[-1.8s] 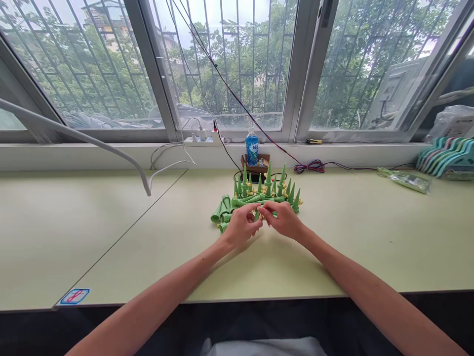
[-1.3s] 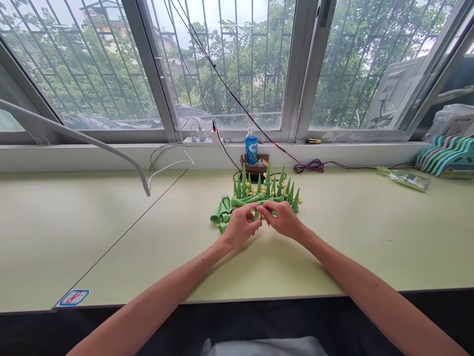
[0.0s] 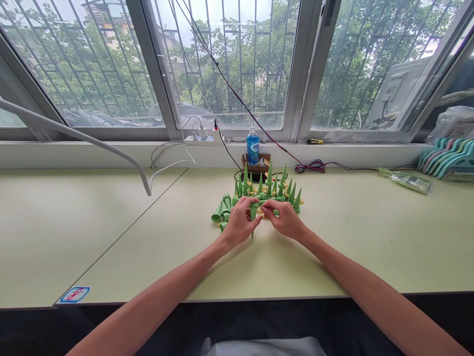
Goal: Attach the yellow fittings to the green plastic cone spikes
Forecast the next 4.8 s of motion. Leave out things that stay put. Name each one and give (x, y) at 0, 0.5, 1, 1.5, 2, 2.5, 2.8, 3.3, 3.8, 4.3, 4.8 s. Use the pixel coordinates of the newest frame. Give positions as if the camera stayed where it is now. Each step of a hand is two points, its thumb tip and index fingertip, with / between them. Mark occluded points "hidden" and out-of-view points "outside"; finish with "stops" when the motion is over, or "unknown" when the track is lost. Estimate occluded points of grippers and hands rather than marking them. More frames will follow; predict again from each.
green plastic cone spike: (253, 215) (253, 212) (255, 212) (256, 212) (254, 212) (253, 214) (256, 211) (260, 213) (259, 206) (230, 167) (234, 171)
left hand: (261, 216)/(261, 204) (260, 215)/(262, 203) (260, 213)/(263, 202) (260, 213)/(265, 203) (263, 214)/(263, 203) (257, 201)/(257, 202) (256, 202)/(258, 202) (265, 220)/(267, 216) (262, 214)/(259, 218) (239, 173)/(234, 176) (242, 174)/(236, 177)
right hand: (263, 209)/(263, 215) (262, 206)/(262, 212) (262, 205)/(263, 212) (264, 206)/(264, 212) (263, 205)/(265, 215) (263, 214)/(262, 211) (260, 218)/(260, 213) (263, 207)/(268, 212) stops

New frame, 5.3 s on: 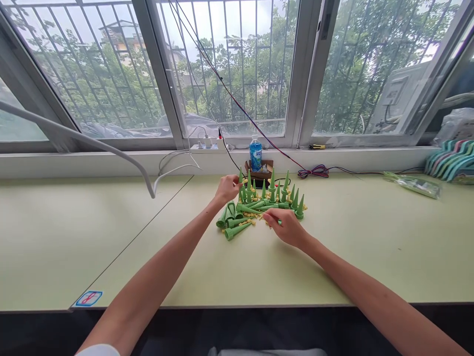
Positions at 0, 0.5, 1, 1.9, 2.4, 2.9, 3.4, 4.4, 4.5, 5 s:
green plastic cone spike: (222, 220) (222, 220) (222, 221) (254, 215) stops
left hand: (248, 183)/(242, 186) (235, 193)/(235, 189) (223, 219)/(226, 210) (260, 209)/(261, 200) (262, 216)/(260, 218) (263, 217)/(258, 221) stops
right hand: (265, 215)/(267, 226) (265, 215)/(267, 227) (265, 216)/(269, 227) (267, 219)/(266, 219) (267, 220)/(266, 216) (266, 217)/(267, 219) (267, 218)/(267, 221) stops

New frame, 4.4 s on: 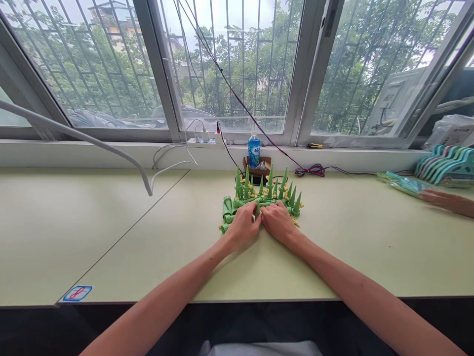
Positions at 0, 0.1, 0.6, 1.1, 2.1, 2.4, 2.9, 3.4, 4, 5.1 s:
small yellow fitting: hidden hidden hidden hidden (260, 202) (259, 195) (267, 208) (263, 213) stops
right hand: (264, 214)/(265, 219) (264, 214)/(265, 220) (265, 214)/(265, 220) (266, 210)/(269, 217) (260, 206)/(262, 210) (262, 196)/(262, 200) (274, 211)/(269, 211) (268, 217)/(263, 217) stops

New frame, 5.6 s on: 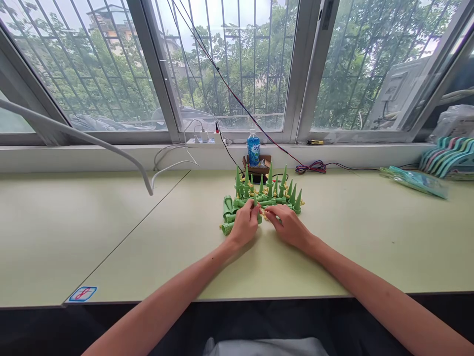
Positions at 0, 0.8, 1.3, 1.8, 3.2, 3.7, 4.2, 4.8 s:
left hand: (259, 206)/(259, 212) (264, 209)/(263, 216) (262, 208)/(268, 219) (258, 201)/(257, 209) (267, 215)/(266, 207) (267, 215)/(266, 212) (265, 217)/(269, 218) (265, 206)/(260, 203)
right hand: (267, 214)/(264, 216) (269, 214)/(271, 223) (270, 213)/(274, 224) (272, 208)/(273, 217) stops

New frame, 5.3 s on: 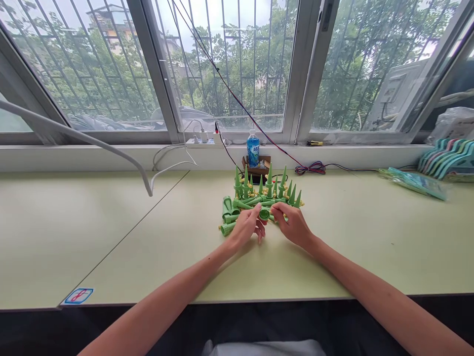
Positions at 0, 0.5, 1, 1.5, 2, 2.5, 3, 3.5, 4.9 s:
green plastic cone spike: (264, 214) (264, 208) (266, 211) (267, 208) (267, 217) (267, 224) (265, 214) (264, 212) (265, 206)
left hand: (261, 204)/(266, 223) (269, 211)/(265, 221) (268, 219)/(268, 220) (266, 213)/(264, 208) (267, 207)/(266, 215) (271, 216)/(266, 209) (269, 217)/(269, 206) (266, 219)/(269, 206) (268, 217)/(265, 200)

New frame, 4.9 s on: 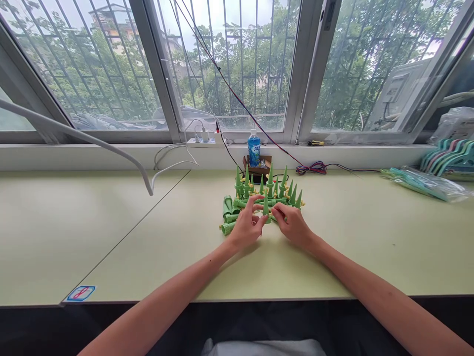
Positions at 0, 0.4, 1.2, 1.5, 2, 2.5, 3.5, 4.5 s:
green plastic cone spike: (266, 206) (266, 206) (266, 212) (266, 213) (271, 218) (270, 217) (267, 210) (267, 213)
left hand: (269, 216)/(265, 199) (269, 212)/(265, 201) (264, 204)/(263, 216) (265, 205)/(265, 215) (273, 217)/(267, 208) (271, 220)/(268, 202) (274, 217)/(268, 203) (265, 206)/(265, 213)

